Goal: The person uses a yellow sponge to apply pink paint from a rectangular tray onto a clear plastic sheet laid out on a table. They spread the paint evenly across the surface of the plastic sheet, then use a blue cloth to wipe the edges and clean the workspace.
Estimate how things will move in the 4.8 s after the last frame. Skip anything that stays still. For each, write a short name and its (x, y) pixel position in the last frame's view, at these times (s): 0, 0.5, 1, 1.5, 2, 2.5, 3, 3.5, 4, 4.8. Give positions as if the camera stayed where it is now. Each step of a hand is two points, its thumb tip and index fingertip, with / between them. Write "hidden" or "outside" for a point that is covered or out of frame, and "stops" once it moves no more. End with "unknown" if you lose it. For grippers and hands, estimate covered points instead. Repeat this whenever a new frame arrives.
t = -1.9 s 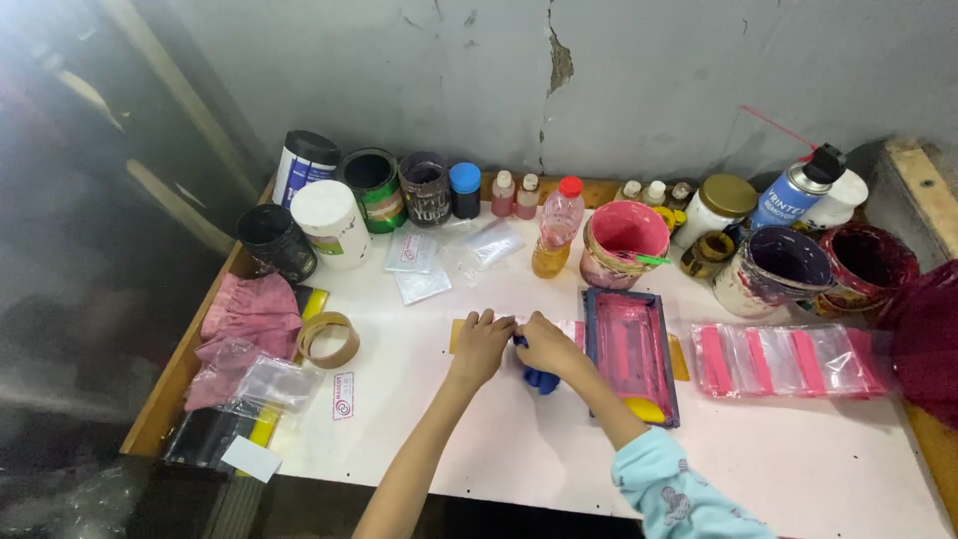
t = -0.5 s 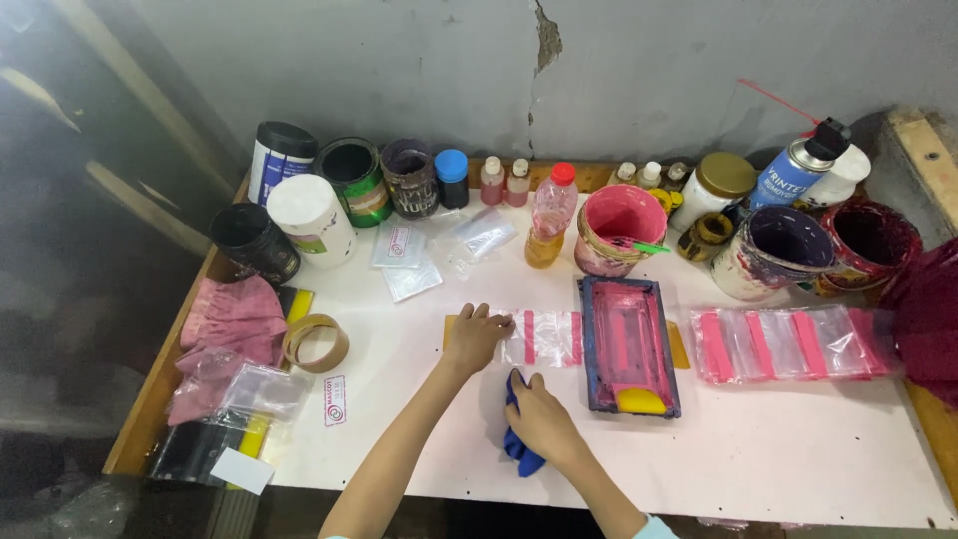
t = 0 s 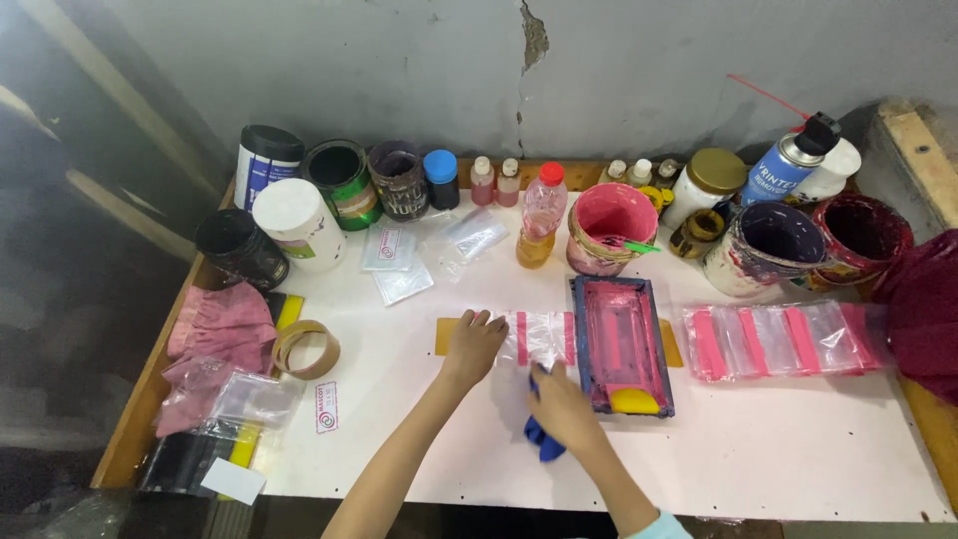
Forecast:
blue cloth: (540, 434) (548, 403) (547, 416) (535, 427) (529, 409) (537, 430) (531, 409) (526, 411) (526, 422) (554, 454)
left hand: (483, 344)/(500, 329) (518, 323)/(538, 318) (536, 315)/(526, 312) (525, 315)/(536, 314) (536, 324)/(546, 325) (529, 322)/(545, 328) (528, 324)/(545, 332) (536, 325)/(541, 331) (545, 325)/(538, 326) (528, 318)/(552, 322)
right hand: (531, 390)/(530, 362) (537, 373)/(533, 350) (541, 384)/(533, 357) (546, 392)/(551, 358) (537, 370)/(555, 349) (536, 390)/(559, 365) (538, 369)/(558, 348) (543, 366)/(548, 365) (538, 379)/(547, 377) (539, 401)/(544, 403)

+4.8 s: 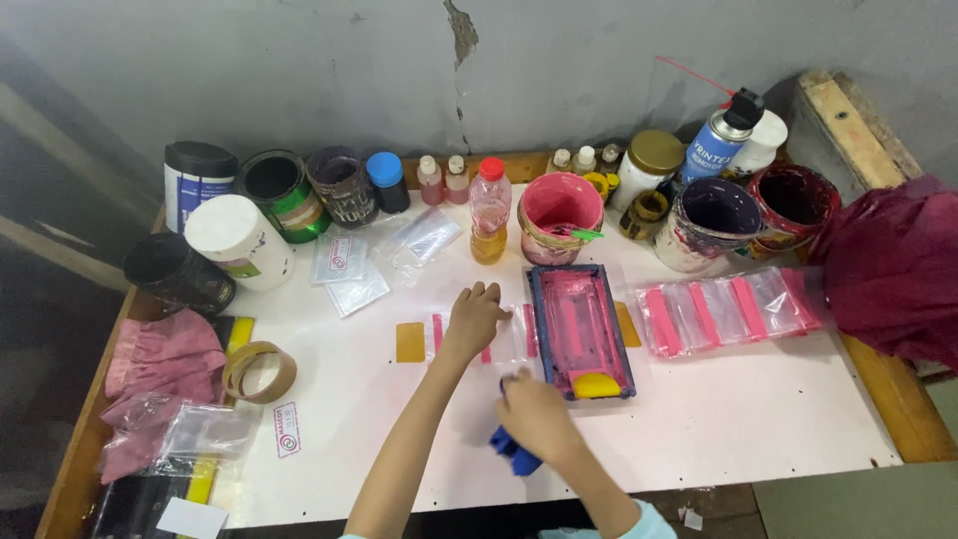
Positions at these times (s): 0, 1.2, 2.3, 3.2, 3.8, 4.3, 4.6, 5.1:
blue cloth: (513, 448) (514, 283) (474, 297) (513, 456) stops
rectangular dark blue screen frame with pink paint: (579, 331) (579, 331) (579, 331) (579, 331) (592, 335) (476, 364) (433, 380) (375, 397)
left hand: (488, 313)/(512, 315) (503, 393)/(513, 360) (462, 412)/(465, 361) (419, 377)/(423, 345) (471, 433)/(470, 411) (451, 407)/(447, 401) (406, 431)/(410, 446) (355, 448)/(363, 464)
right hand: (502, 395)/(508, 396) (497, 306)/(496, 296) (480, 319)/(460, 316) (624, 365)/(620, 350) (634, 369)/(633, 360) (523, 398)/(524, 378) (516, 380)/(505, 360) (593, 308)/(590, 313)

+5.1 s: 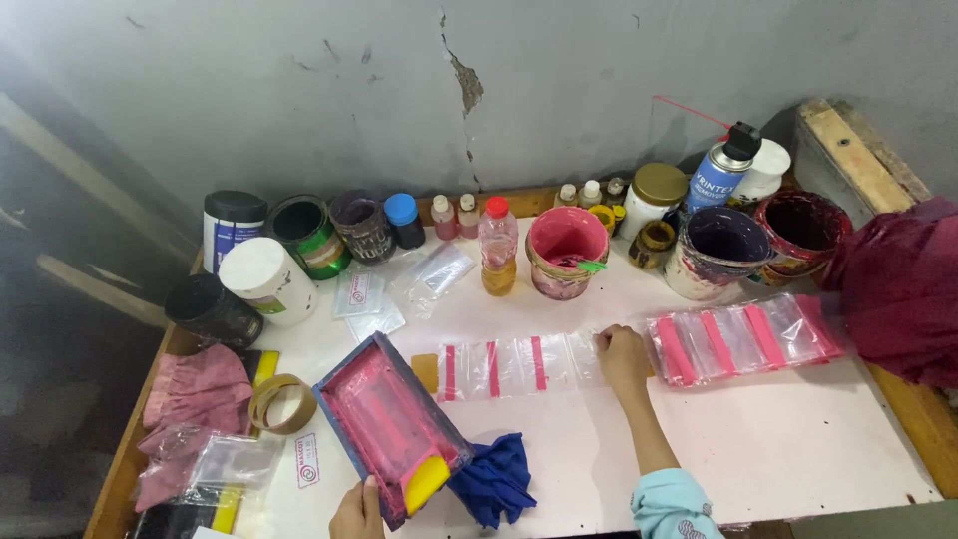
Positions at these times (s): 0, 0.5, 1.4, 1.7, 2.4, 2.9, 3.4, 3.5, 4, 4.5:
rectangular dark blue screen frame with pink paint: (391, 427) (389, 421) (418, 411) (433, 406) (558, 385) (601, 371) (598, 365) stops
left hand: (370, 478)/(378, 494) (373, 469)/(378, 497) (392, 459)/(395, 483) (407, 448)/(410, 473) (520, 429)/(526, 437) (568, 396)/(565, 404) (566, 388)/(566, 396) (565, 387)/(567, 398) (565, 385)/(565, 396) (564, 386)/(562, 392)
right hand: (604, 336)/(602, 341) (605, 332)/(609, 319) (534, 357)/(537, 321) (572, 372)/(582, 337) (611, 402)/(603, 369) (656, 382)/(646, 361) (651, 370)/(644, 351) (652, 366)/(644, 349) (645, 363)/(640, 346) (639, 361)/(640, 339)

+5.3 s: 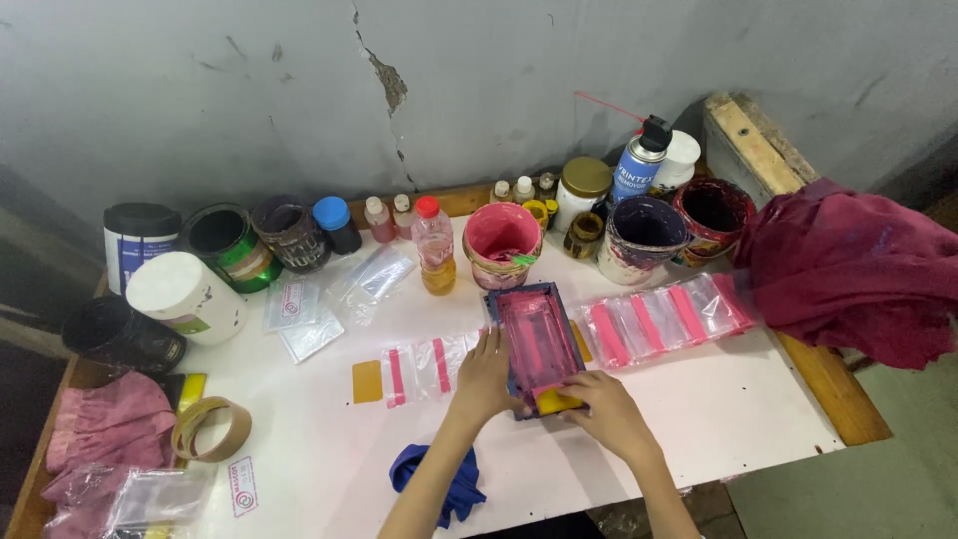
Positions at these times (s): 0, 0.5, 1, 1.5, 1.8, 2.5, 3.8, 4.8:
yellow sponge squeegee: (557, 400) (549, 388) (524, 303) (539, 367) (533, 308) (552, 387) (535, 311) (527, 320)
left hand: (528, 413)/(501, 329) (512, 407)/(508, 320) (520, 415)/(505, 319) (522, 416)/(506, 318) (512, 409)/(507, 317) (501, 381)/(510, 317) (496, 378)/(507, 319) (491, 366)/(508, 316)
right hand: (561, 414)/(555, 389) (560, 391)/(558, 390) (536, 301)/(526, 305) (553, 370)/(542, 363) (551, 311)/(534, 314) (564, 380)/(551, 380) (555, 319)/(542, 314) (538, 328)/(525, 319)

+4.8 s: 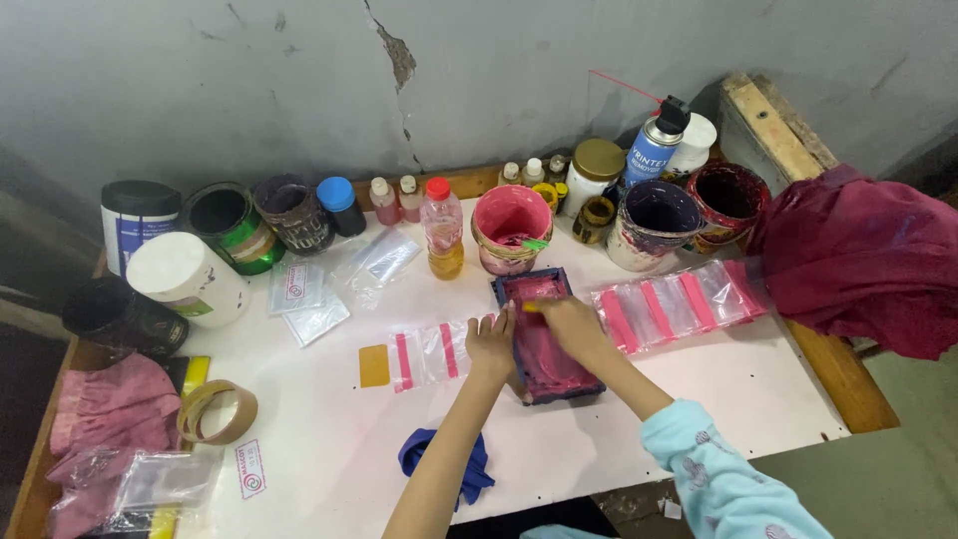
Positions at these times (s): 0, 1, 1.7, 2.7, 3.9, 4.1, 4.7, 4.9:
yellow sponge squeegee: (533, 307) (546, 364) (534, 331) (543, 364) (537, 300) (530, 302) (551, 370) (546, 323)
left hand: (499, 354)/(517, 304) (504, 356)/(516, 305) (503, 357)/(515, 307) (503, 349)/(519, 304) (505, 356)/(517, 306) (502, 353)/(515, 307) (526, 399)/(513, 311) (505, 359)/(517, 309)
right hand: (545, 315)/(532, 306) (558, 366)/(543, 357) (554, 338)/(533, 328) (561, 366)/(546, 360) (553, 301)/(533, 297) (550, 306)/(528, 300) (573, 377)/(552, 366) (562, 328)/(546, 328)

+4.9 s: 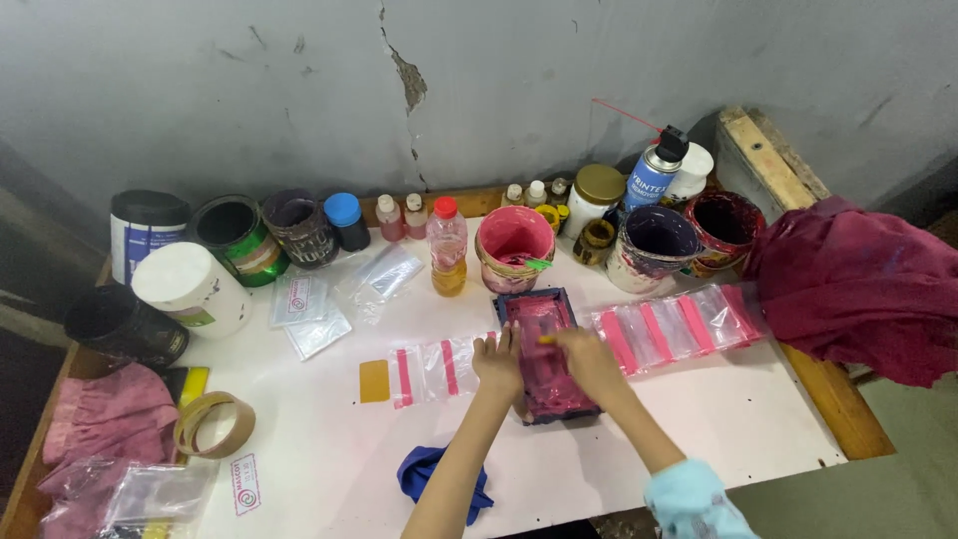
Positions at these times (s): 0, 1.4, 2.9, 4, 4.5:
yellow sponge squeegee: (546, 340) (550, 376) (541, 386) (537, 307) (547, 358)
right hand: (563, 346)/(547, 346) (567, 379)/(550, 374) (555, 384)/(537, 379) (553, 309)/(534, 308) (560, 368)/(555, 360)

